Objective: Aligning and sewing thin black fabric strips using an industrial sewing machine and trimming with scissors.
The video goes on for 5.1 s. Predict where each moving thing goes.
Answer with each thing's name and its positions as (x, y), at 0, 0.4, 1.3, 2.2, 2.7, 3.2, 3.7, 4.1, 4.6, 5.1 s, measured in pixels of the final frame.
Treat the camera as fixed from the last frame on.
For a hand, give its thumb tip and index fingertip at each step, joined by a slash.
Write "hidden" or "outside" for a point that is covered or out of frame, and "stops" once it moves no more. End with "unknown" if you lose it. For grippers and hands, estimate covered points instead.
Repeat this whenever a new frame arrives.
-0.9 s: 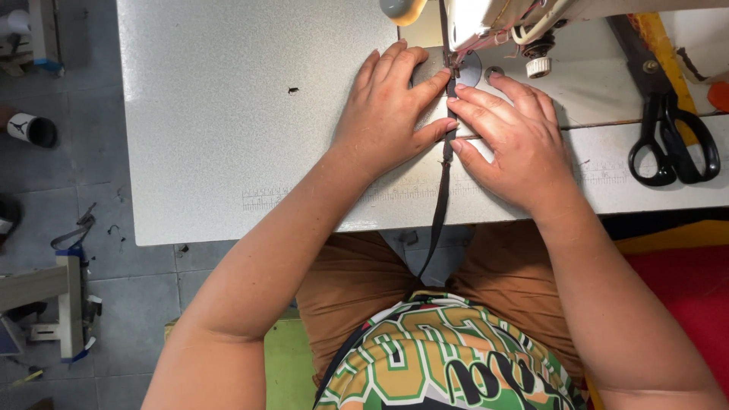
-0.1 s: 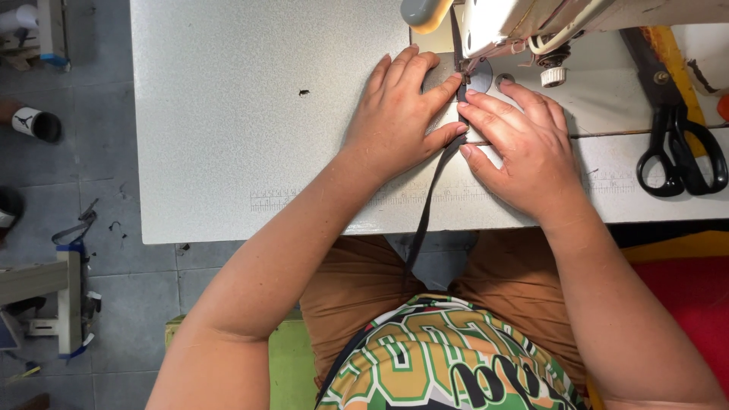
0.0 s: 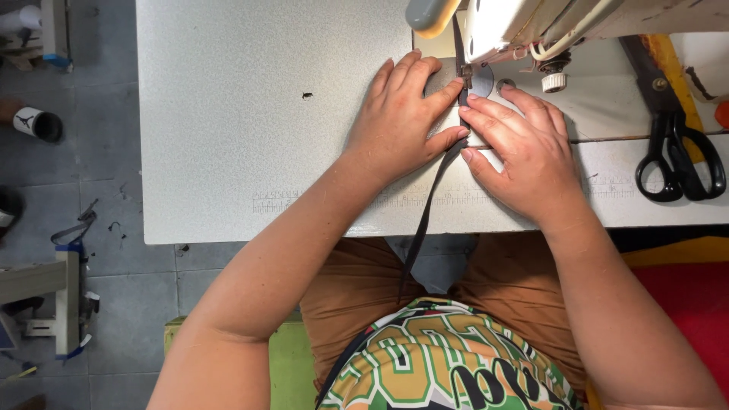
thin black fabric strip: (460, 143) (461, 138) (462, 127) (463, 120) (462, 115) (463, 110) (462, 104) (463, 101) (464, 96) (463, 83)
right hand: (466, 149)/(462, 112) (467, 149)/(464, 108) (468, 149)/(469, 97) (469, 149)/(464, 104) (481, 143)/(466, 118) stops

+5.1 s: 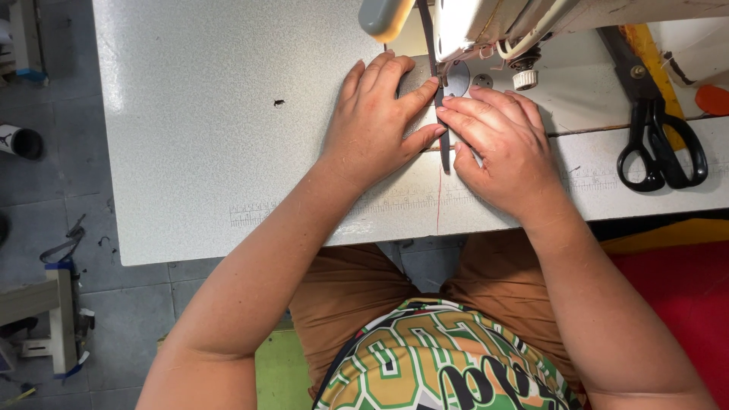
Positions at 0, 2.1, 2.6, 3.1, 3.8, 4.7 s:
thin black fabric strip: (437, 82) (404, 28) (350, 214) (376, 255) (344, 230) (365, 240)
black-handled scissors: (646, 100) (646, 100) (646, 100) (646, 100) (646, 152) (561, 279)
left hand: (441, 132)/(434, 81) (397, 35)/(395, 15) (448, 229)/(426, 227) (447, 295)/(419, 310) (429, 254)/(438, 255) (435, 248)/(438, 278)

